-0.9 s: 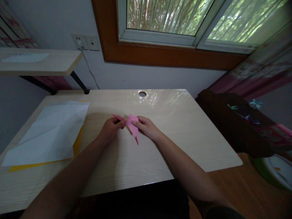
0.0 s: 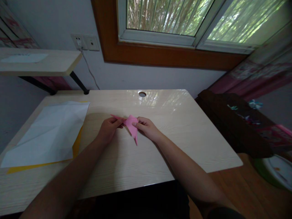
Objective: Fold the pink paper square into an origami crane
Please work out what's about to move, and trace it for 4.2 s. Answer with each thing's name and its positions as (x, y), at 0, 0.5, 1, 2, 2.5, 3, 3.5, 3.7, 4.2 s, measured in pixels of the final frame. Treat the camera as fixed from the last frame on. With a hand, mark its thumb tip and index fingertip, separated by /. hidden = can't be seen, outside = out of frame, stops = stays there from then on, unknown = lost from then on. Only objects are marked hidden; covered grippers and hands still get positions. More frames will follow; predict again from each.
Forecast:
left hand: (124, 119)/(125, 120) (118, 115)/(119, 113) (120, 118)/(121, 114) (118, 117)/(120, 114) (117, 115)/(120, 115) (123, 119)/(124, 120) (124, 120)/(126, 119) (128, 125)/(128, 121) (123, 119)/(121, 111)

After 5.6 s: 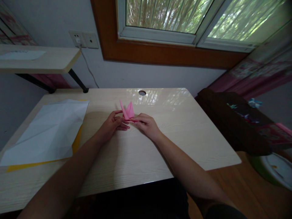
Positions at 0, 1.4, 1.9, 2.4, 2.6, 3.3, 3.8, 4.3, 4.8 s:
pink paper origami crane: (129, 114) (126, 120) (127, 123) (128, 122) (129, 121) (134, 121) (132, 121) (128, 127) (127, 124)
left hand: (125, 118)/(124, 112) (126, 120)/(127, 119) (127, 123)/(126, 122) (128, 123)/(129, 120) (129, 124)/(130, 121) (131, 125)/(129, 125) (128, 122)/(127, 121) (129, 125)/(129, 124) (127, 124)/(128, 123)
right hand: (133, 123)/(130, 121) (131, 128)/(127, 124) (133, 124)/(130, 123) (132, 122)/(133, 122) (133, 121)/(134, 120) (137, 119)/(137, 113) (135, 121)/(135, 116) (132, 124)/(134, 122) (133, 124)/(132, 123)

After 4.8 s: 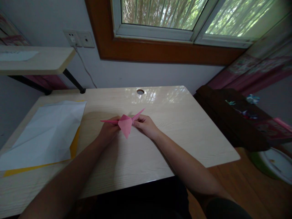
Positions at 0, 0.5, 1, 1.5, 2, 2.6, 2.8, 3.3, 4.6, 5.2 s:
pink paper origami crane: (125, 124) (125, 122) (128, 119) (128, 118) (128, 118) (128, 119) (128, 120) (129, 122) stops
left hand: (126, 124)/(126, 123) (126, 122)/(127, 120) (124, 120)/(125, 121) (122, 117)/(124, 119) (121, 117)/(123, 118) (124, 119)/(125, 118) (123, 119)/(123, 121) (125, 121)/(125, 122) (125, 121)/(122, 123) (122, 119)/(122, 120)

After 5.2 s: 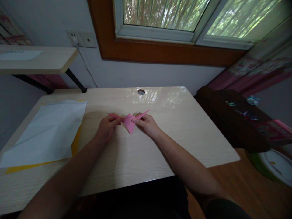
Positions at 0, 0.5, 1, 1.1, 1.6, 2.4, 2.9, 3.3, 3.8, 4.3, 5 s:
left hand: (123, 118)/(122, 120) (117, 113)/(117, 115) (112, 111)/(112, 108) (112, 113)/(112, 109) (119, 115)/(119, 113) (125, 118)/(123, 119) (128, 121)/(126, 119) (125, 117)/(125, 119) (125, 118)/(124, 123) (125, 118)/(124, 124) (129, 122)/(127, 125)
right hand: (133, 120)/(135, 122) (134, 120)/(136, 122) (136, 119)/(136, 120) (136, 118)/(137, 120) (136, 118)/(135, 119) (133, 119)/(133, 119) (131, 123)/(133, 121) (130, 125)/(133, 123) (130, 126)/(132, 125) (130, 125)/(129, 117) (132, 120)/(133, 118)

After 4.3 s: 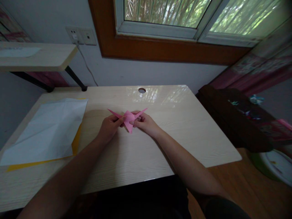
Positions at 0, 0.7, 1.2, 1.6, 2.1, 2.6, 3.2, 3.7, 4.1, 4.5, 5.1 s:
left hand: (126, 117)/(124, 122) (130, 121)/(128, 124) (133, 123)/(131, 121) (133, 125)/(132, 126) (130, 118)/(129, 119) (129, 118)/(127, 120) (134, 124)/(134, 124) (129, 118)/(128, 120) stops
right hand: (131, 124)/(129, 116) (133, 118)/(133, 117) (134, 115)/(136, 115) (135, 114)/(137, 114) (133, 117)/(134, 117) (133, 116)/(134, 117) (136, 114)/(137, 113) (132, 118)/(131, 118) (133, 117)/(132, 117) (132, 119)/(134, 111) (134, 117)/(139, 111)

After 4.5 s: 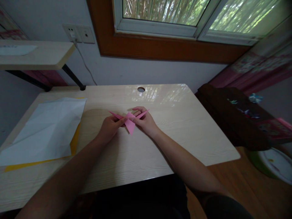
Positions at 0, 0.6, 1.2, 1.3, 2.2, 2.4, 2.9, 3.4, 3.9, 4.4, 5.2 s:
left hand: (127, 118)/(127, 120) (127, 116)/(126, 119) (117, 111)/(120, 113) (117, 111)/(119, 114) (128, 120)/(128, 122) stops
right hand: (131, 118)/(133, 111) (133, 116)/(138, 110) (135, 115)/(140, 109) (136, 115)/(139, 109) (134, 117)/(137, 108) (135, 117)/(136, 107) (139, 112)/(140, 105) (143, 109)/(144, 102) (141, 109)/(141, 109) (142, 108)/(141, 108) (146, 107)/(143, 106)

